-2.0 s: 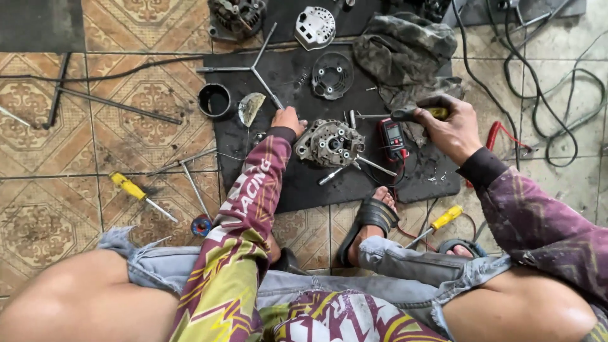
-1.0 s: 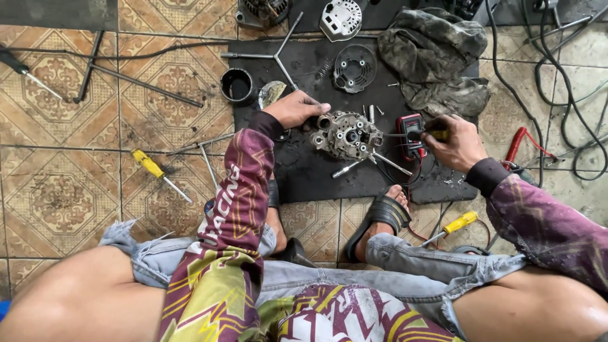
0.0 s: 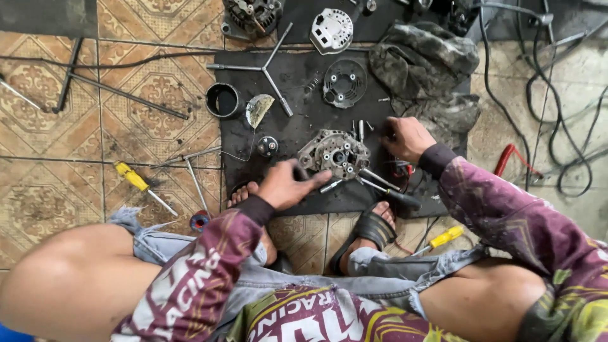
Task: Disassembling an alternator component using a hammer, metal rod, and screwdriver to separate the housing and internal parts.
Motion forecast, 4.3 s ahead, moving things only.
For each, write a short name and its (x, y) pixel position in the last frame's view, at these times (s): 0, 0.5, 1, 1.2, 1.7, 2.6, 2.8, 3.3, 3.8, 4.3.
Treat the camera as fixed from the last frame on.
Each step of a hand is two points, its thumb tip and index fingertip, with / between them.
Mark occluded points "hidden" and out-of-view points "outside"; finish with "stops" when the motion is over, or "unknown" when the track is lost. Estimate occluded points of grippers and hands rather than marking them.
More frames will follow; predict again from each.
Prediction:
small alternator brush holder: (300, 173) (308, 137) (299, 125) (302, 110) (336, 129) (363, 131) (361, 131) (358, 132) (358, 128) (357, 126)
thin wire coil spring: (313, 84) (313, 84) (321, 86) (325, 86) (399, 146) (399, 147) (397, 146) (394, 143) (396, 138) (394, 137)
left hand: (328, 176)/(306, 183) (315, 124)/(319, 133) (310, 116)/(309, 122) (300, 95)/(307, 101) (335, 146)/(352, 109) (371, 119)/(370, 109) (367, 118)/(367, 114) (366, 125)/(363, 117) (355, 116)/(355, 112) (366, 120)/(359, 106)
right hand: (385, 140)/(387, 135) (331, 107)/(333, 102) (315, 111)/(317, 103) (333, 98)/(334, 96) (401, 147)/(381, 144) (377, 143)/(382, 143) (376, 142)/(380, 141) (377, 142)/(381, 139) (377, 134)/(378, 130) (377, 136)/(380, 134)

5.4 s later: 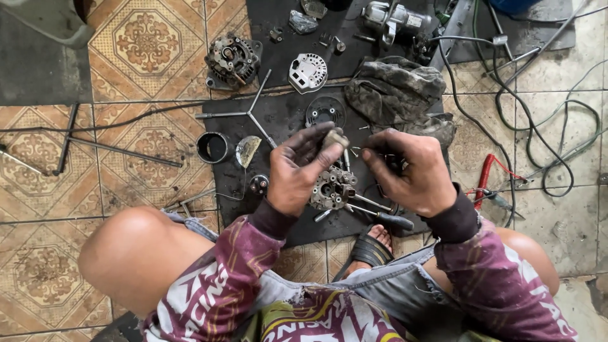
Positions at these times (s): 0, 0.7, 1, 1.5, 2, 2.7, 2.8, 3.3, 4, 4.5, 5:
small alternator brush holder: (333, 145) (337, 163) (334, 171) (328, 166) (331, 167) (329, 169) (330, 170) (328, 168) (330, 167) (334, 164) (332, 168)
thin wire coil spring: (378, 154) (373, 167) hidden hidden hidden hidden hidden hidden (379, 171) (376, 173) (371, 176)
left hand: (343, 149)/(333, 125) (351, 172)/(351, 145) (345, 174)/(348, 153) (337, 169)/(341, 149) (341, 173)/(342, 152) (341, 173)/(344, 149) (339, 172)/(343, 148) (335, 173)/(339, 148) (346, 178)/(344, 153) (353, 179)/(349, 145) (347, 178)/(349, 156)
right hand: (366, 151)/(366, 150) (364, 164)/(367, 163) (356, 170)/(358, 167) (349, 169)/(351, 166) (350, 168)/(356, 167) (350, 173)/(358, 171) (349, 173)/(357, 170) (349, 177)/(352, 170) (360, 169)/(366, 173) (359, 171)/(366, 177) (354, 178)/(365, 186)

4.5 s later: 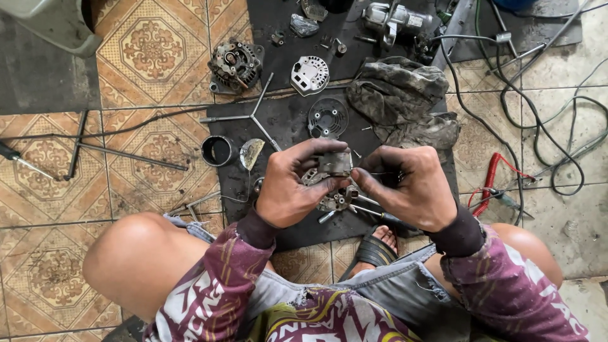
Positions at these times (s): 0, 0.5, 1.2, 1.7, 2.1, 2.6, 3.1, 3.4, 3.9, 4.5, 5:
small alternator brush holder: (332, 164) (329, 169) (329, 172) (328, 173) (328, 173) (328, 172) (331, 172) (331, 173) (330, 176) stops
thin wire coil spring: (374, 173) (370, 176) (368, 179) stops
left hand: (351, 179)/(346, 145) (345, 179)/(346, 157) (340, 184)/(343, 162) (334, 183)/(338, 163) (341, 185)/(342, 164) (339, 183)/(343, 163) (347, 184)/(350, 160) (347, 182)/(349, 162) (341, 182)/(349, 169) stops
right hand: (357, 172)/(365, 177) (353, 178)/(364, 186) (351, 180)/(357, 186) (347, 190)/(351, 183) (346, 184)/(351, 188) (354, 180)/(360, 184) (355, 180)/(360, 186) (351, 180)/(361, 189) (350, 189)/(360, 188) (349, 182)/(357, 190) (350, 189)/(358, 189)

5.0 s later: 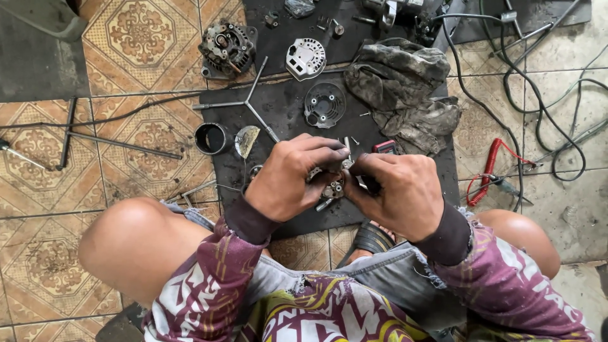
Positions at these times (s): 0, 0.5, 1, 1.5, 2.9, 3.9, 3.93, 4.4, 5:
small alternator brush holder: (329, 167) (336, 168) (330, 155) (334, 155) (333, 152) (331, 147) (330, 146) (333, 153) (330, 135)
thin wire coil spring: (369, 170) (373, 167) (376, 164) (371, 160) (372, 156) (367, 154) (367, 153) (369, 157) (366, 148)
left hand: (337, 174)/(343, 161) (337, 176)/(340, 171) (328, 145)/(336, 138) (341, 149)/(346, 139) (343, 148)/(339, 136) (340, 142)/(337, 129) (339, 141)/(337, 128) (347, 151)/(344, 137) (324, 120)/(331, 117)
right hand: (349, 179)/(356, 178) (348, 186)/(354, 181) (358, 167)/(365, 169) (351, 165)/(365, 176) (351, 162)/(362, 176) (348, 156)/(355, 171) (348, 155)/(354, 170) (353, 168)/(364, 180) (349, 146)/(350, 159)

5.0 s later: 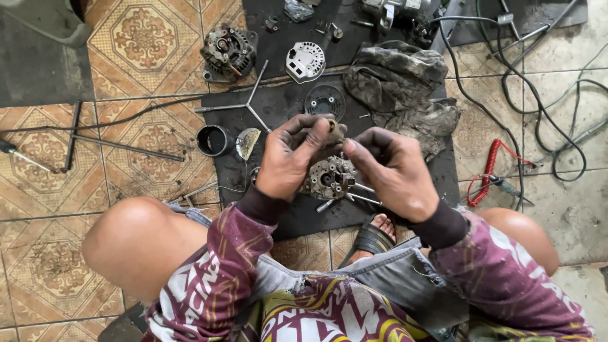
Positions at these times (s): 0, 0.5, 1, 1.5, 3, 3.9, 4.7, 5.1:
small alternator brush holder: (329, 135) (325, 141) (331, 147) (334, 145) (325, 186) (300, 171) (309, 166) (290, 153)
small yellowish brush holder cover: hidden hidden hidden hidden (354, 175) (377, 157) (344, 142) (334, 138)
left hand: (323, 120)/(329, 117) (304, 109)/(336, 135) (310, 115)/(343, 164) (328, 121)/(348, 155) (346, 188)/(338, 191) (301, 184)/(315, 166) (302, 167)/(320, 143) (305, 154)/(292, 153)
right hand: (347, 145)/(348, 158) (353, 150)/(358, 149) (348, 158)/(350, 152) (351, 155)/(353, 153) (343, 208)/(352, 200) (382, 171)/(391, 161) (335, 146)/(340, 145) (363, 141)/(359, 138)

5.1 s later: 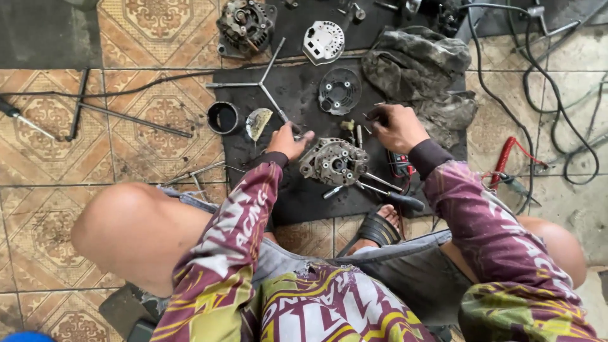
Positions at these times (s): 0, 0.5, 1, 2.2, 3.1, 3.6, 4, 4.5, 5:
grey alternator with exposed rear housing: (334, 162) (334, 162) (338, 155) (283, 158) (183, 150) (181, 169) stops
dark alternator with vented housing: (246, 27) (246, 27) (246, 27) (246, 27) (246, 27) (246, 27) (234, 37) (260, 57) (256, 67)
small alternator brush holder: (297, 133) (300, 132) (295, 120) stops
thin wire coil spring: (371, 119) (384, 145) hidden hidden (377, 164) stops
left hand: (313, 136)/(299, 135) (296, 124)/(288, 121) (331, 174)/(317, 136) (272, 148)/(262, 143) (171, 138)/(163, 142) (176, 66)/(145, 71) (255, 54)/outside (275, 71)/(254, 23) (275, 77)/(247, 35)
right hand: (374, 124)/(369, 121) (380, 149)/(377, 143) (356, 140)/(367, 134) (311, 142)/(322, 141) (193, 138)/(224, 137) (259, 113)/(275, 99) (332, 94)/(346, 87) (356, 59)/(361, 59) (390, 48)/(399, 56)

